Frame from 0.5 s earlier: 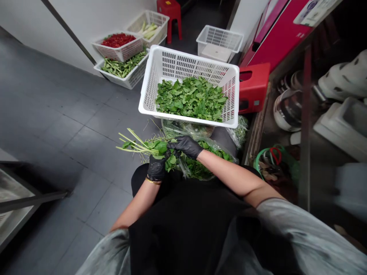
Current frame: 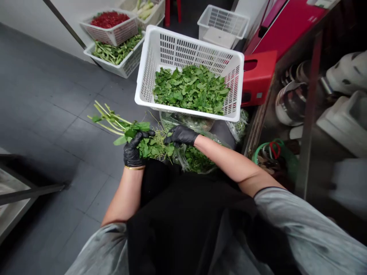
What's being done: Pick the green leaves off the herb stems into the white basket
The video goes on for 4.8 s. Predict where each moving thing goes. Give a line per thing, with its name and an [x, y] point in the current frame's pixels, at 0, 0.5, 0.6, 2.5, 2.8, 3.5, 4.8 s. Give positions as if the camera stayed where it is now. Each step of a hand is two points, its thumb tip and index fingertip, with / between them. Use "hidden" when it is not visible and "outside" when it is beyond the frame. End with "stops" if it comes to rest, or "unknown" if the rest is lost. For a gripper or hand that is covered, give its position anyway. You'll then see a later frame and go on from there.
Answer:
bunch of leafy herb stems: [128, 131] [127, 134] [133, 137] [165, 142] [171, 147] [166, 141] [155, 140]
left hand: [144, 133]/[148, 136] [140, 135]/[140, 134] [145, 138]/[146, 139] [176, 152]/[173, 147] [177, 158]/[175, 155] [174, 151]/[172, 150] unknown
right hand: [162, 143]/[167, 141] [201, 68]/[200, 73] [202, 73]/[205, 73] [177, 133]/[175, 134] [175, 151]/[176, 147] unknown

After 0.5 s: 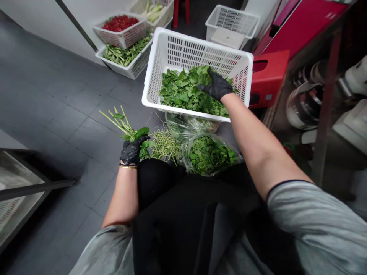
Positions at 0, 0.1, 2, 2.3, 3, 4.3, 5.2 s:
bunch of leafy herb stems: [133, 134] [139, 137] [170, 144] [176, 148] [171, 142] [160, 141] [148, 141]
left hand: [146, 135]/[145, 134] [151, 139]/[151, 140] [181, 153]/[178, 149] [182, 160]/[180, 157] [178, 152]/[176, 151] unknown
right hand: [209, 70]/[207, 75] [209, 75]/[212, 75] [183, 135]/[181, 136] [180, 153]/[180, 149] unknown

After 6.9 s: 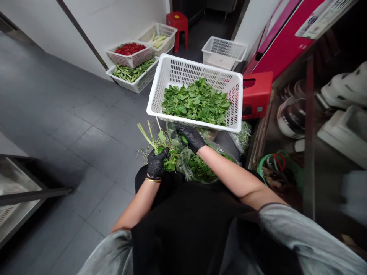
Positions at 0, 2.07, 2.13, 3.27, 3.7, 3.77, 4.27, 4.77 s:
bunch of leafy herb stems: [159, 148] [155, 150] [155, 150] [150, 145] [157, 150] [154, 149] [155, 152] [158, 151]
left hand: [170, 148]/[166, 147] [165, 146]/[163, 145] [166, 147]/[164, 147] [163, 145]/[155, 138] [164, 151]/[163, 146] [159, 149]/[159, 146] [160, 145]/[159, 149] [154, 141]/[157, 143]
right hand: [172, 127]/[170, 135] [164, 157]/[165, 158] [167, 158]/[166, 160] [197, 95]/[201, 92] [157, 138]/[162, 142] [159, 134]/[164, 139] [164, 154]/[166, 155] [167, 141]/[168, 144]

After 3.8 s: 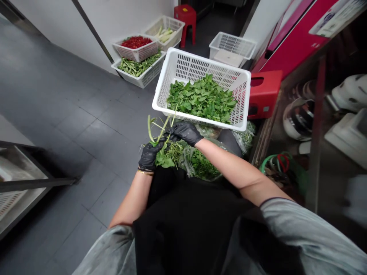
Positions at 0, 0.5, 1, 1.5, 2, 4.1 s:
bunch of leafy herb stems: [159, 144] [160, 146] [162, 145] [156, 146] [142, 143] [164, 149]
left hand: [164, 143]/[164, 141] [165, 140]/[164, 144] [159, 136]/[162, 138] [165, 142]/[165, 141] [148, 142]/[153, 137] [166, 145]/[163, 149]
right hand: [165, 129]/[169, 134] [168, 149]/[170, 150] [172, 136]/[173, 140] [193, 101]/[195, 104] [167, 121]/[169, 128] [195, 127]/[194, 131]

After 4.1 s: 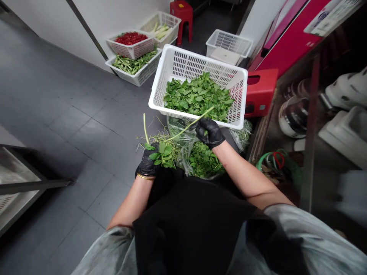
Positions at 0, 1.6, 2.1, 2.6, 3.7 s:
bunch of leafy herb stems: [161, 150] [174, 155] [180, 178] [170, 172] [153, 140]
left hand: [163, 145]/[159, 149] [176, 155]/[171, 159] unknown
right hand: [192, 126]/[191, 131] [178, 151]/[176, 146] [180, 175]/[177, 168] [180, 182]/[180, 181] [210, 87]/[211, 90]

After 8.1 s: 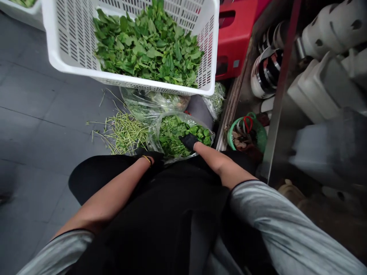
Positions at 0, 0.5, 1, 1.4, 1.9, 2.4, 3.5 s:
bunch of leafy herb stems: hidden [186, 135] [186, 132] [196, 121] [172, 130] [161, 129] [133, 144]
right hand: [181, 148]/[180, 143] [183, 140]/[184, 136] [185, 139]/[182, 136] [189, 116]/[185, 115] [165, 129]/[163, 120] [192, 128]/[185, 123] [164, 140]/[168, 136]

